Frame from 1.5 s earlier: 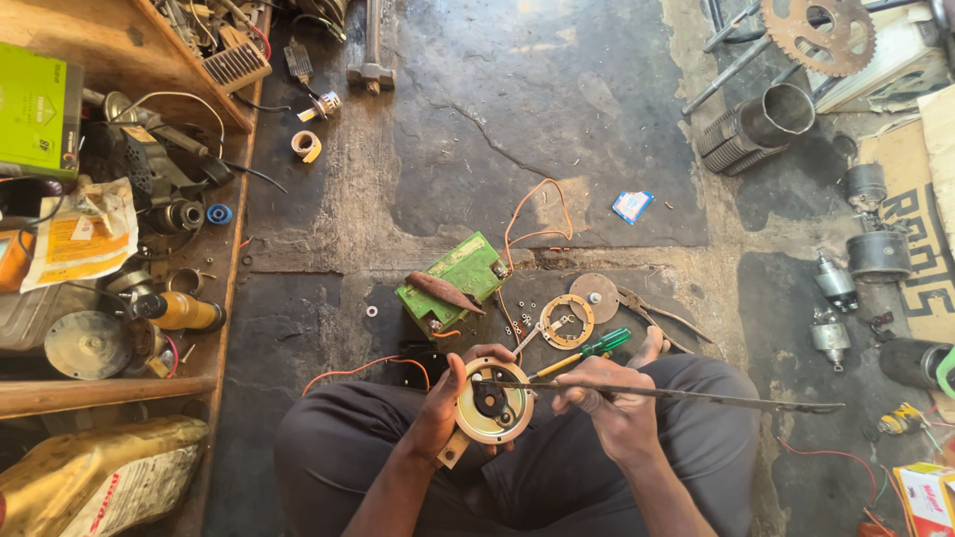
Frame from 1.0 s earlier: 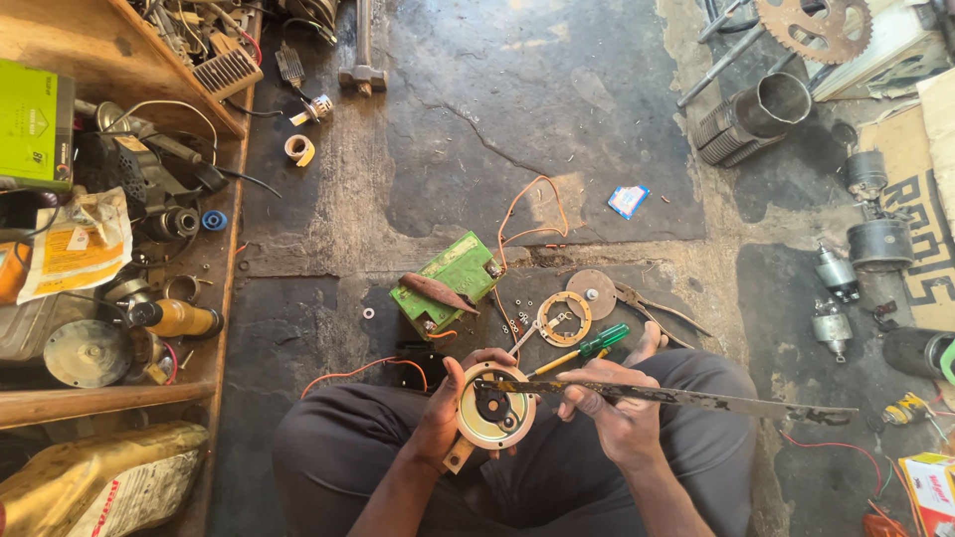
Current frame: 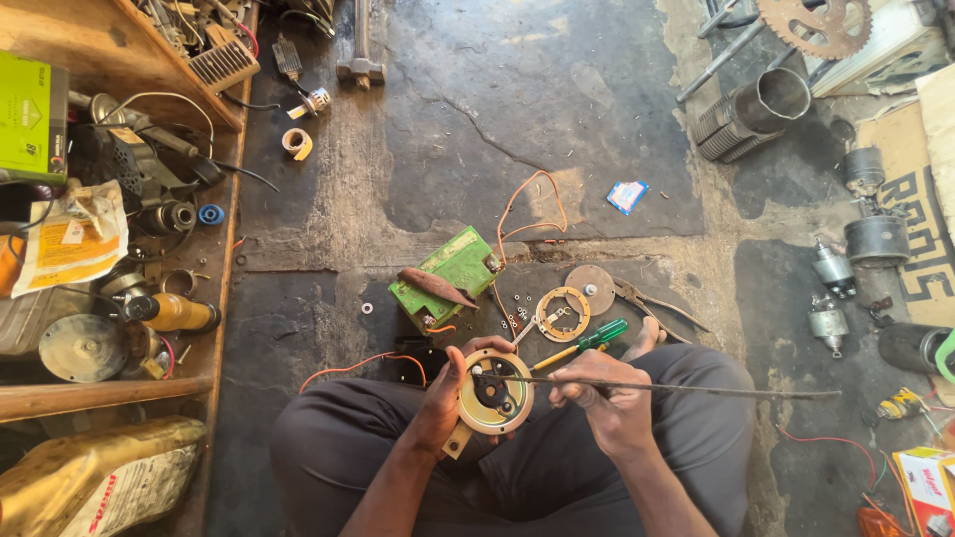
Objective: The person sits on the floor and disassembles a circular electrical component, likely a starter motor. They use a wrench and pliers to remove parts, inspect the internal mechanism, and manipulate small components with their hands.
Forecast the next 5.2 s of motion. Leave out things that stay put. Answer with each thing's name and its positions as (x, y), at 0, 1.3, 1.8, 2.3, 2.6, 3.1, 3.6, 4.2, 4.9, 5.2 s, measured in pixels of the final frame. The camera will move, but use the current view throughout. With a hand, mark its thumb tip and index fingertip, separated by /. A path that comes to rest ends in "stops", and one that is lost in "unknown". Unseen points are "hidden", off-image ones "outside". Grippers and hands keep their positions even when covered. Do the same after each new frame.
long hacksaw blade: (660, 388) (726, 389) (658, 381) (635, 371) (693, 346) (695, 390) (655, 431) (642, 431) (655, 376) (691, 412)
left hand: (447, 347)/(508, 348) (426, 346)/(492, 340) (441, 350)/(508, 352) (435, 347)/(503, 352) (434, 350)/(505, 350) (437, 350)/(503, 346) (458, 353)/(507, 347) (446, 348)/(489, 335) (447, 353)/(499, 341) (437, 356)/(483, 332)
right hand: (571, 393)/(560, 375) (635, 387)/(615, 367) (572, 389)/(563, 374) (576, 382)/(562, 370) (675, 342)/(671, 314) (629, 360)/(624, 339) (579, 400)/(567, 385) (555, 382)/(540, 360) (607, 359)/(582, 346) (597, 341)/(592, 317)

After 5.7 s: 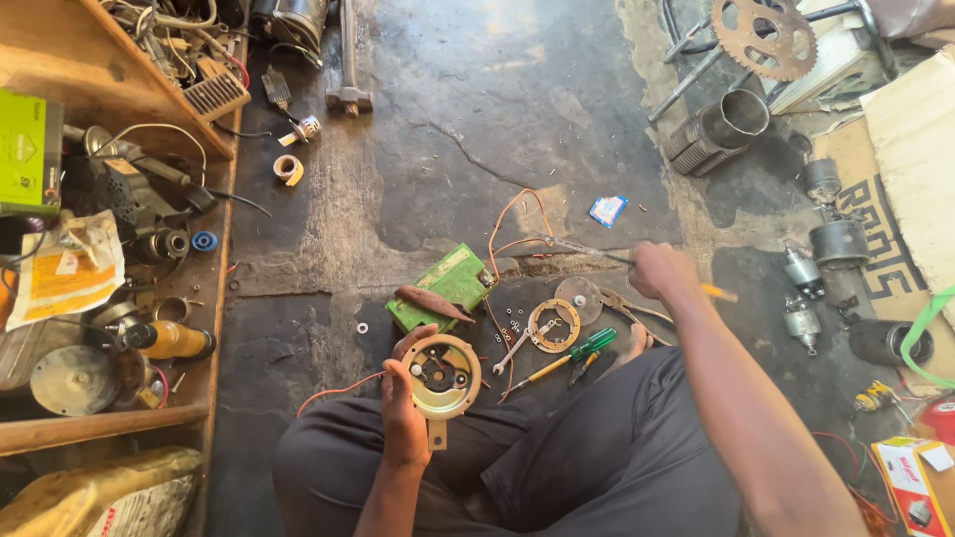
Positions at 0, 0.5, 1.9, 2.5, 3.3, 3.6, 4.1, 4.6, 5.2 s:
round metal horn housing with bracket: (442, 376) (475, 389) (521, 461) (515, 467) (519, 452) stops
long hacksaw blade: (642, 268) (605, 273) (600, 279) stops
tan gasket ring: (554, 325) (554, 325) (540, 330) (540, 319) (524, 348) (526, 350) (529, 346) (502, 331) (497, 337)
left hand: (387, 361)/(431, 329) (437, 362)/(468, 333) (538, 437)/(536, 429) (538, 444)/(531, 436) (514, 364)/(511, 366) (512, 366)/(511, 373) (505, 361)/(500, 361) (510, 372)/(503, 368) (473, 343)/(467, 319)
right hand: (632, 269)/(634, 264) (625, 299)/(623, 291) (550, 340)/(540, 332) (540, 329)/(543, 319) (530, 361)/(520, 349) (530, 361)/(514, 347) (547, 320)/(539, 318) (509, 336)/(519, 339) (497, 325)/(490, 337)

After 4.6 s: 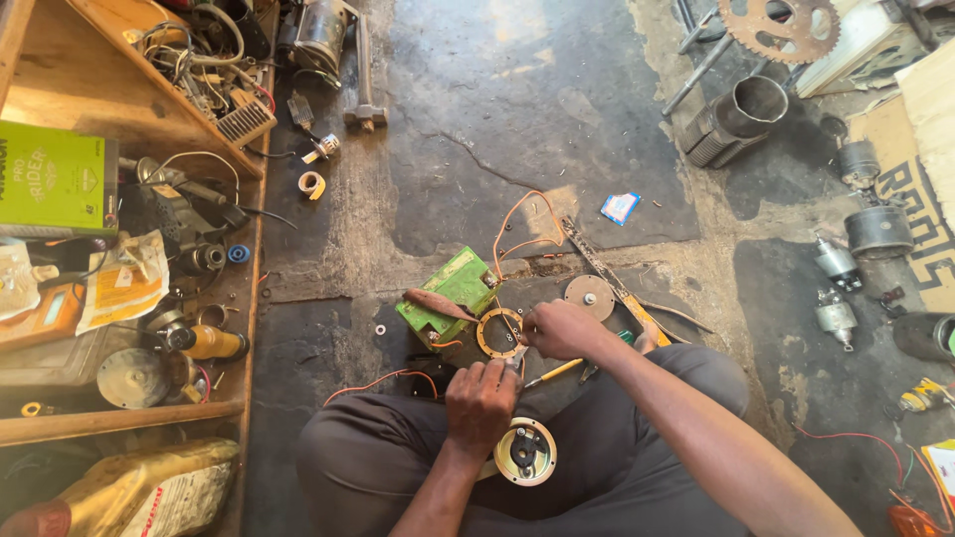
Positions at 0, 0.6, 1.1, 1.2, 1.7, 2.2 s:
rusty brown hand file: (442, 304) (439, 305) (459, 310) (465, 312) stops
left hand: (514, 374)/(506, 370) (476, 344)/(469, 321) (448, 318)/(431, 308) (453, 322)/(437, 312) stops
right hand: (516, 340)/(528, 343) (504, 329)/(497, 340) (491, 328)/(490, 344) (484, 324)/(484, 341) (481, 316)/(485, 335) (483, 318)/(477, 328)

